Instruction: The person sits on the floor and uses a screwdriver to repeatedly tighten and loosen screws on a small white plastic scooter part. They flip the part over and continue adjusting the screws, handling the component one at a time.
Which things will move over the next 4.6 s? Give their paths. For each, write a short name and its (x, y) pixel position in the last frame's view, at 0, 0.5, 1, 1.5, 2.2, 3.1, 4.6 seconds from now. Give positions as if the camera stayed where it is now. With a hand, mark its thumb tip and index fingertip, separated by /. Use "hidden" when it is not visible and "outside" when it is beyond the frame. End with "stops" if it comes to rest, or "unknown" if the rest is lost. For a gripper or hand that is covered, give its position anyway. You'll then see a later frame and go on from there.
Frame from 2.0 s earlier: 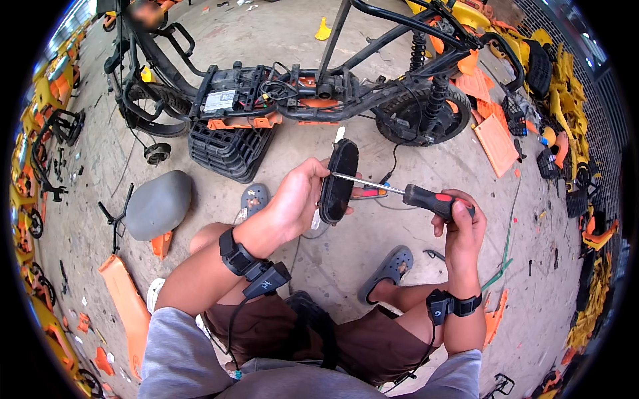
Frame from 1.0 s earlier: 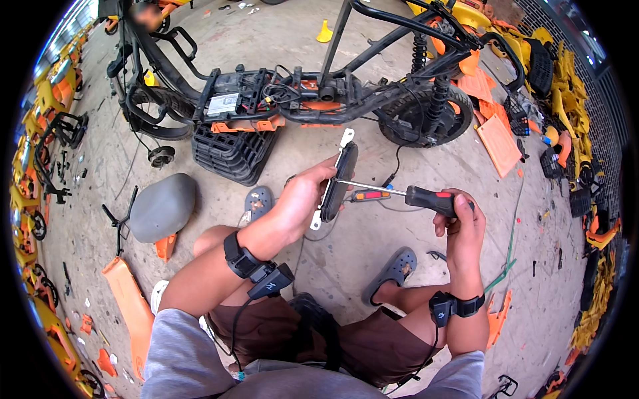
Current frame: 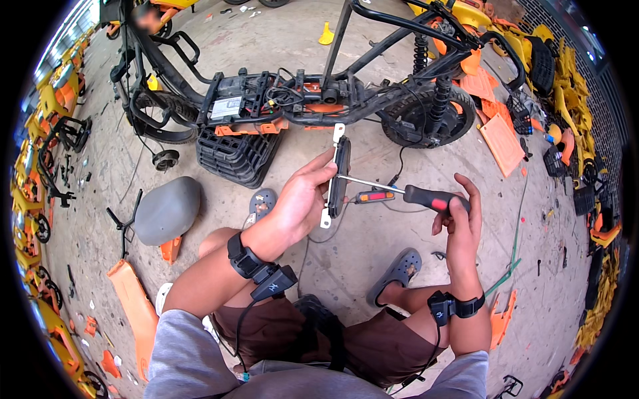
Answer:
right hand: (457, 199)/(455, 177) (456, 201)/(454, 184) (461, 198)/(462, 184) (451, 202)/(453, 185) (449, 202)/(456, 183) (448, 208)/(453, 185) (447, 201)/(451, 190)

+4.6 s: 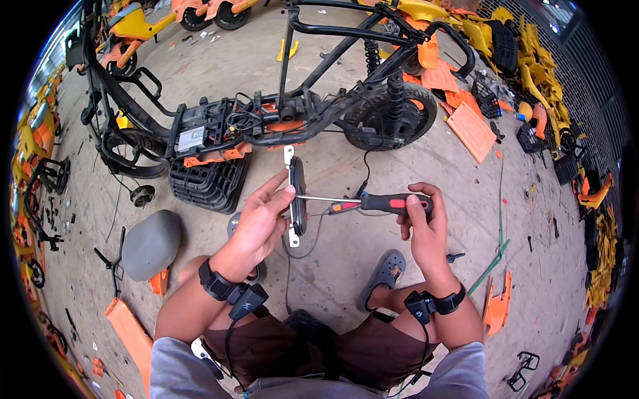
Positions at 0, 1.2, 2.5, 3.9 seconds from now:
screwdriver with black and red handle: (379, 202) (382, 204) (385, 201) (401, 207)
left hand: (290, 187)/(295, 173) (291, 188)/(294, 174) (306, 191)/(299, 164) (277, 171)/(307, 168)

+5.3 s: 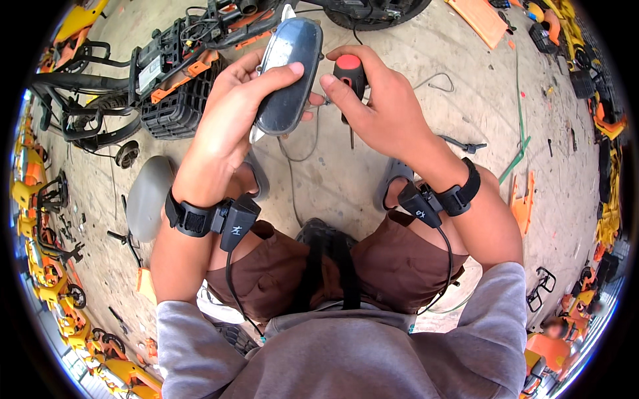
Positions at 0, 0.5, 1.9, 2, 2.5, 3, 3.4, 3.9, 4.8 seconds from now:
black and white oval scooter display panel: (288, 76) (279, 76) (290, 77) (290, 78) (292, 71) (298, 72) (296, 75) (300, 76) (306, 53)
screwdriver with black and red handle: (349, 90) (355, 104) (375, 109) (376, 106) (372, 94) (370, 95) (366, 95) (372, 92) (345, 100)
left hand: (302, 66)/(302, 57) (271, 48)/(298, 58) (281, 76)/(296, 50) (279, 72)/(294, 45) (295, 87)/(294, 39) (305, 93)/(296, 44) (302, 97)/(296, 46) (307, 96)/(299, 45) (302, 72)/(324, 90)
right hand: (328, 83)/(340, 64) (339, 75)/(338, 55) (338, 88)/(332, 91) (337, 83)/(332, 90) (334, 89)/(334, 91) (333, 90)/(333, 89) (333, 94)/(334, 91) (338, 91)/(342, 94) (321, 106)/(316, 86)

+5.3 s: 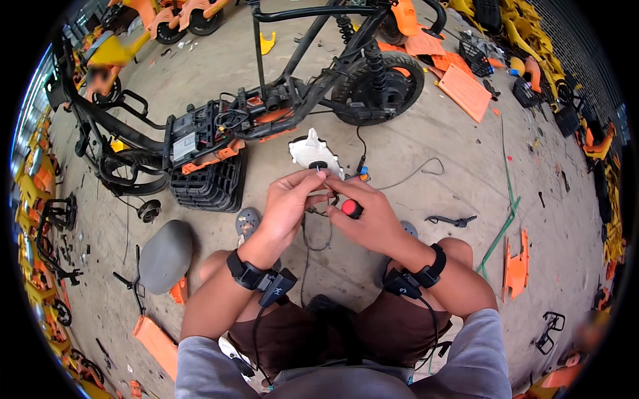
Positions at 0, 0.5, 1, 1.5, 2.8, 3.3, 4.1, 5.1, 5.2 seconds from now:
black and white oval scooter display panel: (316, 159) (306, 151) (296, 166) (304, 167) (321, 180) (311, 177) (333, 186) (349, 208) (349, 212)
screwdriver with black and red handle: (351, 209) (375, 197) (371, 221) (369, 225) (395, 209) (388, 220) (390, 215) (382, 213) (381, 211)
left hand: (321, 173)/(329, 173) (302, 168)/(313, 167) (287, 180)/(291, 169) (297, 176)/(301, 165) (318, 196)/(327, 197) (307, 184)/(317, 193) (331, 209)/(330, 214) (339, 223)/(338, 229) (338, 224)/(338, 228)
right hand: (333, 211)/(328, 185) (349, 195)/(344, 185) (355, 189)/(337, 192) (339, 213)/(331, 205) (378, 189)/(367, 172) (363, 207)/(350, 175) (377, 202)/(350, 173) (355, 211)/(353, 164) (354, 200)/(352, 163)

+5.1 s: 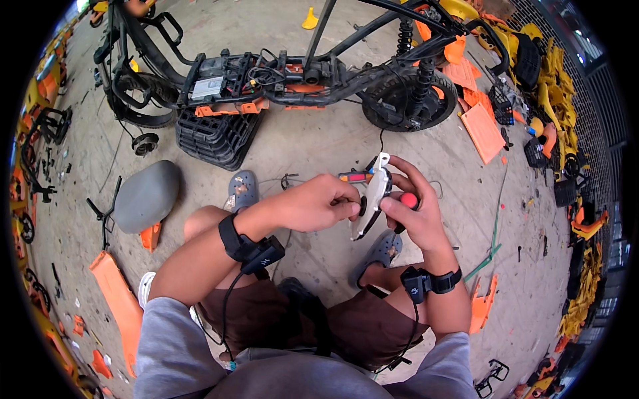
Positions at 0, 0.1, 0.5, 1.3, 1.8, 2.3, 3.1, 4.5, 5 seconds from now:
black and white oval scooter display panel: (372, 199) (370, 203) (376, 212) (358, 162) (361, 152) (362, 155) (358, 161) (348, 154) (360, 174)
screwdriver with black and red handle: (403, 212) (401, 211) (389, 226) (386, 223) (390, 215) (395, 223) (393, 207) (387, 201) (395, 222)
left hand: (358, 210)/(353, 216) (357, 211)/(353, 215) (358, 206)/(358, 208) (351, 166)/(352, 183) (351, 161)/(351, 178) (349, 167)/(351, 175) (331, 168)/(327, 173) (331, 146)/(332, 168) (340, 171)/(342, 177)
right hand: (381, 203)/(388, 159) (382, 192)/(386, 158) (381, 169)/(360, 176) (377, 188)/(367, 175) (370, 198)/(373, 168) (383, 187)/(379, 164) (381, 181)/(377, 149) (368, 191)/(368, 160) (391, 184)/(377, 156)

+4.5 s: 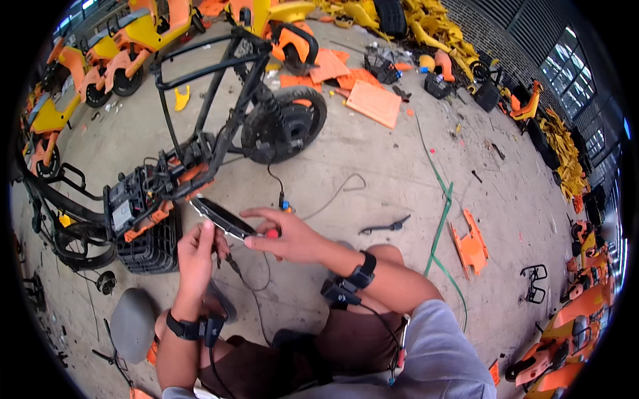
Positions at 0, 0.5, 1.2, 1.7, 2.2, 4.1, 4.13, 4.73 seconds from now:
black and white oval scooter display panel: (223, 219) (241, 228) (234, 231) (239, 246) (264, 226) (255, 208) (254, 209) (247, 209)
screwdriver with black and red handle: (274, 236) (287, 250) (316, 191) (284, 239) (292, 251) (295, 244) (295, 246) (286, 254)
left hand: (208, 221)/(222, 236) (230, 233)/(236, 237) (240, 243)/(237, 240) (236, 258)/(240, 254) (246, 233)/(262, 246) (237, 241)/(235, 233) (237, 242)/(234, 233) (229, 234)/(225, 227)
right hand: (248, 241)/(242, 213) (257, 226)/(244, 208) (293, 180)/(292, 158) (263, 261)/(248, 224) (270, 235)/(264, 227) (271, 200)/(259, 217) (270, 201)/(259, 218) (267, 203)/(248, 222)

